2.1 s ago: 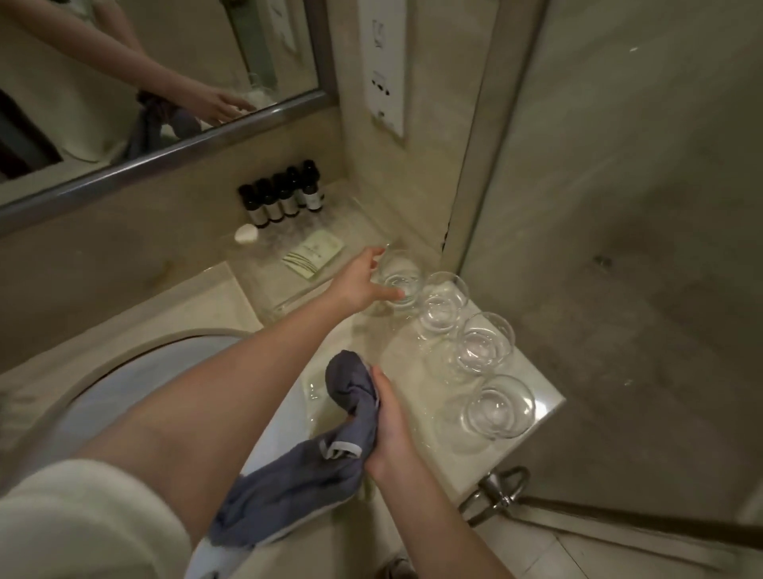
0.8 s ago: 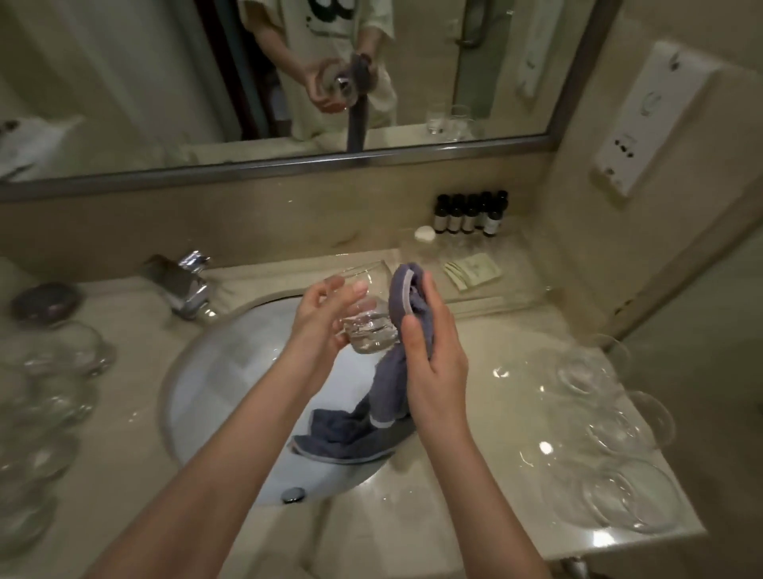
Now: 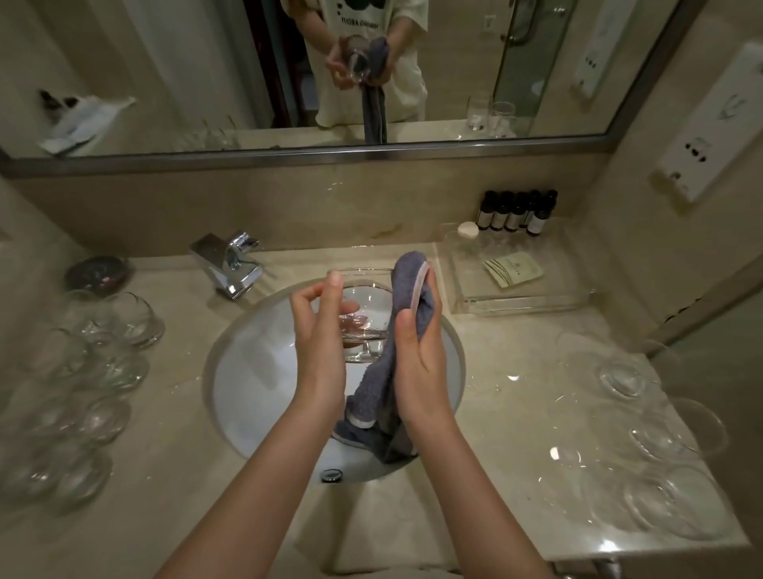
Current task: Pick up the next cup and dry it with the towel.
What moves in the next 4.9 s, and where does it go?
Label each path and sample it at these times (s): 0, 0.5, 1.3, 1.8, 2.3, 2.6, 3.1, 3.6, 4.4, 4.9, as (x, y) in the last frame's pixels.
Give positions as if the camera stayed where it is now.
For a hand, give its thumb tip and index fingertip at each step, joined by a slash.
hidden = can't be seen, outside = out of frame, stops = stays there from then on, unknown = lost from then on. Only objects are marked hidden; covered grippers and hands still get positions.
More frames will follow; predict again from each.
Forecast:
blue-grey towel: (386, 364) (378, 367) (233, 349) (156, 361) (197, 368) (171, 394) (177, 422) (182, 437) (199, 416) (197, 426)
clear glass cup: (361, 316) (351, 317) (210, 317) (149, 327) (120, 344) (136, 335) (139, 348) (180, 364) (151, 370) (156, 381)
left hand: (343, 267)/(339, 285) (329, 266)/(336, 287) (222, 313)/(203, 294) (102, 314)/(147, 322) (94, 349)/(134, 317) (93, 302)/(136, 318) (107, 306)/(133, 312) (150, 298)/(171, 337) (116, 333)/(156, 325) (135, 352)/(154, 332)
right hand: (403, 301)/(424, 264) (400, 304)/(419, 266) (226, 294)/(271, 252) (156, 307)/(198, 261) (198, 297)/(199, 278) (151, 329)/(142, 308) (126, 393)/(119, 365) (136, 408)/(125, 381) (169, 345)/(152, 386) (148, 336)/(149, 388)

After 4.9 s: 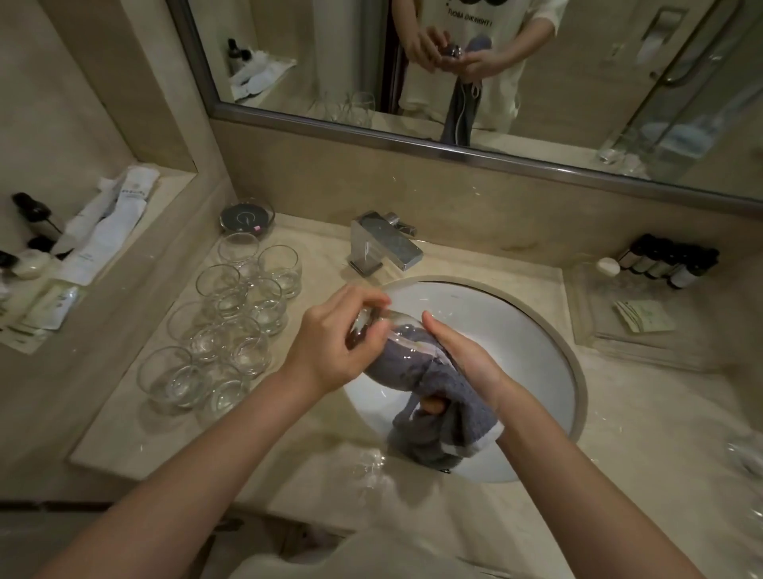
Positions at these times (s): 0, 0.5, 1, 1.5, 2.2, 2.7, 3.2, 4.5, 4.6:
blue-grey towel: (441, 400) (437, 399) (430, 399) (406, 405) (432, 405) (420, 371) (412, 372) (430, 385) (449, 396)
clear glass cup: (393, 347) (390, 344) (385, 337) (374, 359) (361, 388) (317, 322) (321, 281) stops
left hand: (389, 318)/(389, 302) (382, 319)/(386, 306) (374, 296)/(376, 297) (369, 309)/(367, 335) (369, 369)/(388, 367) (326, 336)/(334, 297) (337, 302)/(318, 258) (372, 290)/(369, 250) (413, 298)/(411, 262)
right hand: (402, 307)/(394, 353) (417, 313)/(408, 353) (404, 320)/(380, 343) (390, 326)/(358, 345) (384, 328)/(365, 361) (425, 303)/(408, 324) (424, 309)/(407, 315) (452, 331)/(439, 335) (481, 348)/(466, 351)

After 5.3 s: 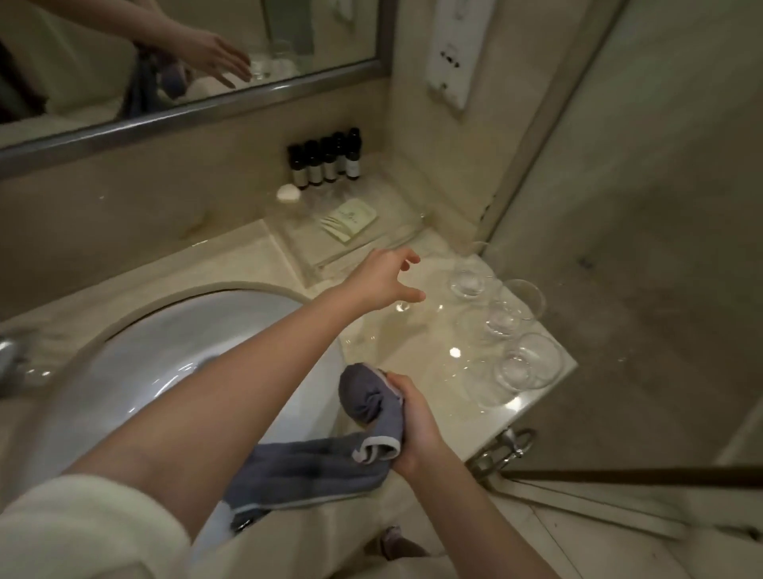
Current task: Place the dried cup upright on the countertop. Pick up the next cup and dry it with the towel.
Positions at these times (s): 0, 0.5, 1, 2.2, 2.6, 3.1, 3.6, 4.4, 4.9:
blue-grey towel: (346, 451) (394, 407) (393, 377) (149, 434) (224, 400) (201, 399) (177, 404) (192, 418) (153, 505)
clear glass cup: (475, 275) (474, 270) (407, 252) (131, 369) (174, 364) (140, 367) (110, 361) (104, 365) (147, 377)
left hand: (427, 296)/(417, 261) (485, 295)/(474, 241) (426, 266)/(403, 222) (30, 346)/(63, 354) (125, 351)/(155, 338) (76, 364)/(130, 351) (102, 368)/(49, 346) outside/(46, 361) (59, 307)/(93, 351)
right hand: (379, 377)/(354, 385) (410, 347)/(393, 352) (438, 302)/(419, 301) (130, 352)/(155, 284) (211, 322)/(208, 294) (183, 304)/(185, 259) (161, 309)/(170, 252) (153, 337)/(118, 316) (25, 501)/(50, 409)

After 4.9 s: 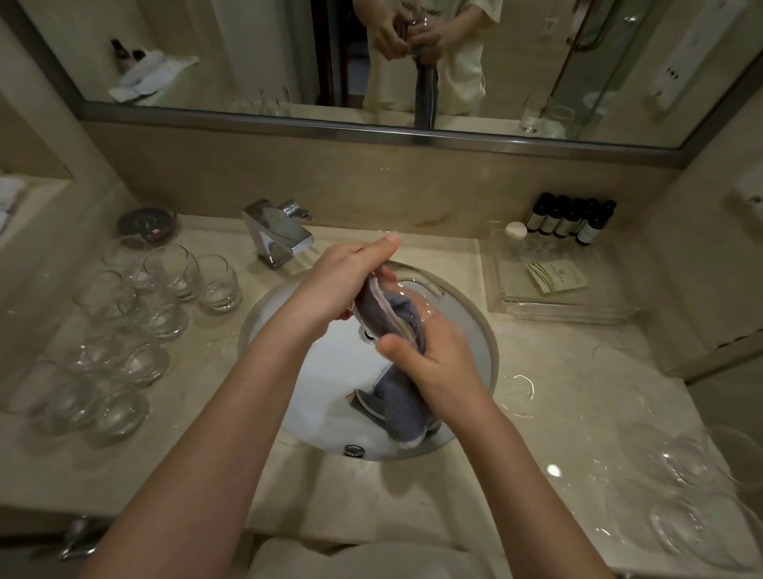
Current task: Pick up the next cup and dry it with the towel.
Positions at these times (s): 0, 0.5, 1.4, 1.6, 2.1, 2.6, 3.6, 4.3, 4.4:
blue-grey towel: (399, 382) (417, 384) (357, 381) (319, 365) (253, 366) (216, 365) (221, 366) (215, 354) (239, 350)
clear glass cup: (391, 304) (398, 307) (326, 296) (282, 290) (215, 305) (169, 306) (163, 323) (114, 341) (127, 337)
left hand: (399, 232)/(393, 269) (377, 229)/(400, 261) (316, 226)/(318, 244) (262, 189)/(298, 227) (193, 247)/(213, 256) (139, 269)/(158, 264) (155, 303)/(163, 290) (111, 321)/(177, 315) (126, 320)/(170, 306)
right hand: (369, 327)/(368, 288) (384, 342)/(374, 314) (306, 331)/(313, 305) (274, 316)/(287, 305) (221, 283)/(201, 316) (194, 299)/(165, 312) (199, 282)/(179, 327) (217, 286)/(181, 303) (256, 291)/(222, 309)

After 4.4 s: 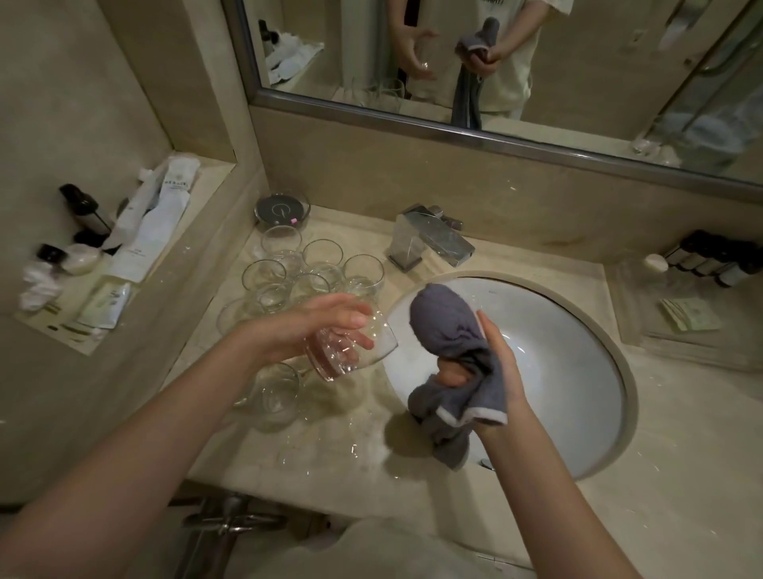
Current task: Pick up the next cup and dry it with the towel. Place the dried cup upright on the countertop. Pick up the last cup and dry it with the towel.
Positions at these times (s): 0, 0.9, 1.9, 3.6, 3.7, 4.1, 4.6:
blue-grey towel: (459, 368) (458, 376) (465, 383) hidden (741, 543) (685, 508) (729, 446)
clear glass cup: (351, 341) (354, 315) (353, 310) hidden hidden hidden (367, 322)
left hand: (367, 328)/(376, 312) (369, 333)/(353, 282) (373, 333)/(349, 280) outside outside outside (760, 326)/(712, 300)
right hand: (472, 310)/(449, 326) (475, 322)/(457, 339) (490, 333)/(476, 346) unknown

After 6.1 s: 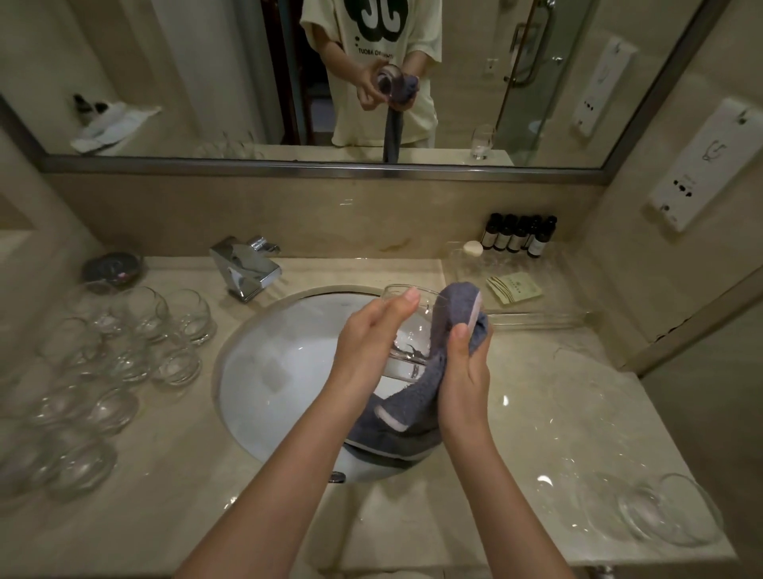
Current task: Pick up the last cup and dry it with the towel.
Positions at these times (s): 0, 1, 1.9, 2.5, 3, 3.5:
blue-grey towel: (427, 382) (407, 393) (411, 373) (397, 372) (383, 399) (382, 404)
clear glass cup: (407, 334) (385, 346) (380, 351) (358, 325) (384, 328) (368, 326)
left hand: (424, 287)/(420, 305) (407, 320)/(389, 325) (367, 318)/(377, 319) (332, 273)/(354, 305) (359, 272)/(376, 289) (342, 268)/(358, 290)
right hand: (457, 314)/(466, 299) (444, 313)/(453, 293) (440, 304)/(444, 290) (392, 322)/(399, 286) (342, 376)/(350, 312) (352, 368)/(342, 322)

